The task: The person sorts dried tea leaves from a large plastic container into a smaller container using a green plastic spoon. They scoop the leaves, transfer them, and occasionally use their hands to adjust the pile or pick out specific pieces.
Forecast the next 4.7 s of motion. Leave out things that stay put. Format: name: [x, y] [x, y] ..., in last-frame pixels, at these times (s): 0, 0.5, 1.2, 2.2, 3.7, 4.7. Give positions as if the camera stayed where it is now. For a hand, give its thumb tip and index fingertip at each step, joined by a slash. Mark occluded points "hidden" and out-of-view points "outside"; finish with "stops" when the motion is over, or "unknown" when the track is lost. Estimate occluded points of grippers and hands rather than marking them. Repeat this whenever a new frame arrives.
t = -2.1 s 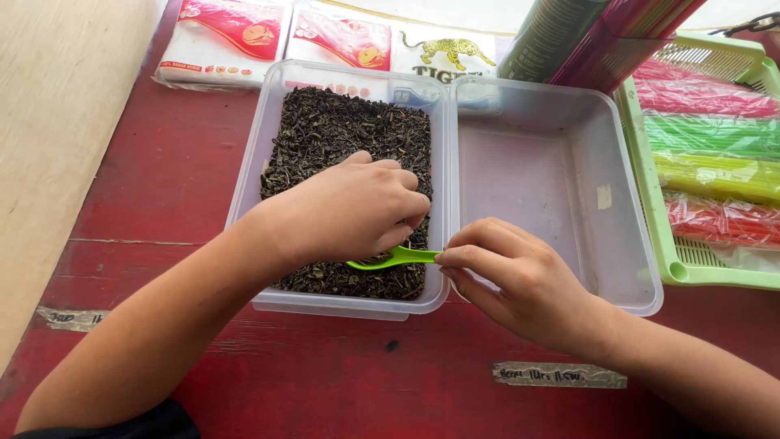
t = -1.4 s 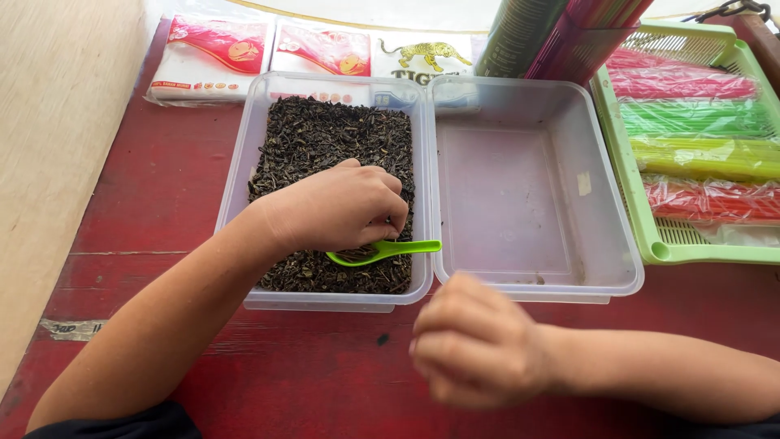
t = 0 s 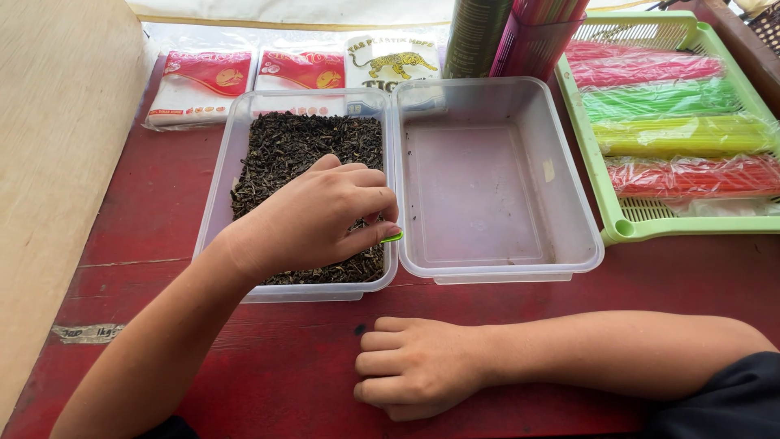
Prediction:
left hand: [395, 231]/[381, 226] [319, 181]/[308, 188] [229, 176]/[221, 182] [265, 201]/[260, 203] [218, 165]/[221, 177] [263, 194]/[253, 199]
right hand: [371, 399]/[366, 391] [366, 387]/[363, 381] [360, 359]/[385, 353] stops

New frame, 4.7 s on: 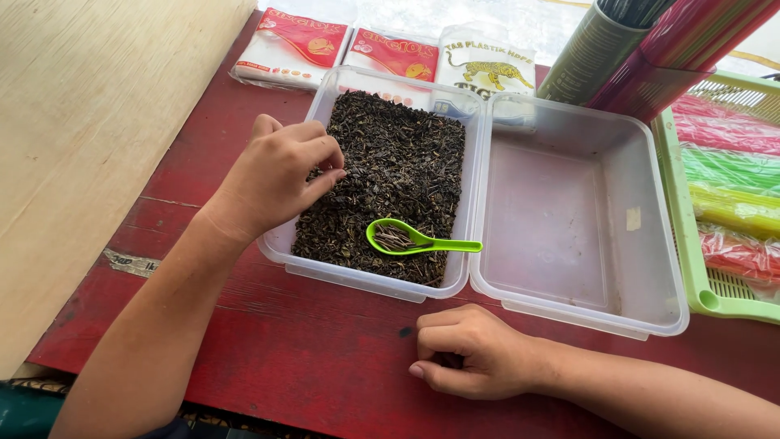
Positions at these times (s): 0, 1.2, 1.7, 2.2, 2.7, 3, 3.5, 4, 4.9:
left hand: [344, 171]/[334, 174] [365, 177]/[326, 200] [427, 152]/[386, 173] [329, 150]/[334, 165] [329, 141]/[336, 149] [332, 143]/[338, 147] [337, 147]/[338, 154] [340, 139]/[342, 139] [343, 137]/[364, 143]

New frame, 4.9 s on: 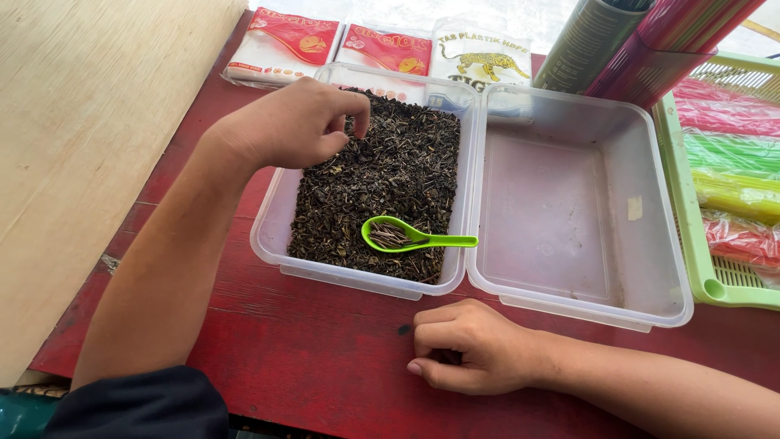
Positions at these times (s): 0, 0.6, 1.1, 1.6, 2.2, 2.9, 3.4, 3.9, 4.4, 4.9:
left hand: [331, 136]/[354, 141] [313, 154]/[318, 166] [322, 161]/[324, 170] [329, 149]/[324, 154] [329, 154]/[343, 158] [314, 159]/[327, 171] [316, 171]/[327, 175] [325, 178]/[324, 179] [336, 182]/[321, 163] [328, 143]/[339, 141]

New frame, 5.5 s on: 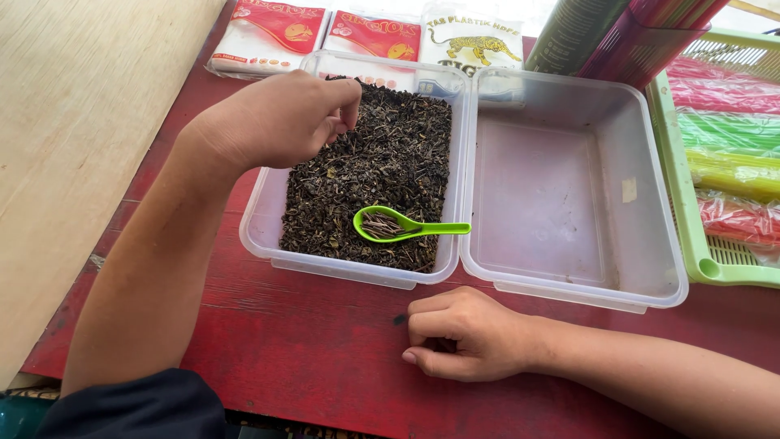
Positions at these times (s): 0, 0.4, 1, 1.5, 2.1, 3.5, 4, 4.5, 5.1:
left hand: [334, 126]/[341, 126] [327, 124]/[339, 123] [333, 176]/[332, 180] [356, 128]/[368, 120] [371, 139]/[394, 126] [342, 112]/[352, 111] [333, 118]/[345, 124] [329, 111]/[345, 116] [322, 105]/[336, 112]

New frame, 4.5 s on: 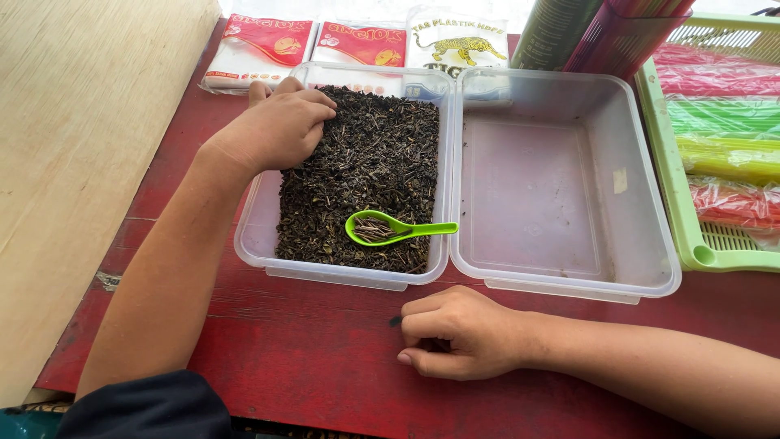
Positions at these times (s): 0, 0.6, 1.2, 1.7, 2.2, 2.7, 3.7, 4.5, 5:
left hand: [317, 120]/[334, 123] [311, 115]/[326, 120] [319, 123]/[318, 128] [314, 120]/[319, 122] [306, 100]/[326, 101] [359, 138]/[360, 130] [413, 207]/[404, 203] [441, 230]/[439, 228] [427, 215]/[428, 212]
right hand: [401, 357]/[426, 352] [400, 357]/[423, 351] [400, 358]/[423, 352] [400, 358]/[423, 352] [390, 358]/[414, 354] [360, 360]/[384, 339] [357, 376]/[361, 352] stops

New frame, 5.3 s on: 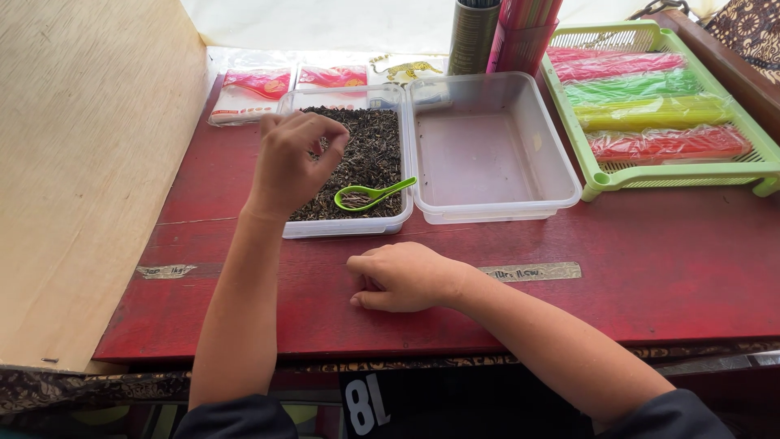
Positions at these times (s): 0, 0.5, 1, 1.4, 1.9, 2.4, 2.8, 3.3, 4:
left hand: [347, 134]/[349, 135] [352, 145]/[351, 147] [342, 149]/[341, 151] [337, 132]/[340, 129] [337, 142]/[339, 145] [328, 127]/[339, 127] [320, 143]/[332, 156] [318, 119]/[324, 127] [318, 119]/[321, 124]
right hand: [359, 301]/[359, 283] [356, 302]/[360, 281] [377, 309]/[386, 305] [378, 285]/[381, 288] [376, 284]/[375, 287] [373, 279]/[392, 282] [374, 281]/[392, 285] [375, 284]/[400, 281] [380, 279]/[398, 283]

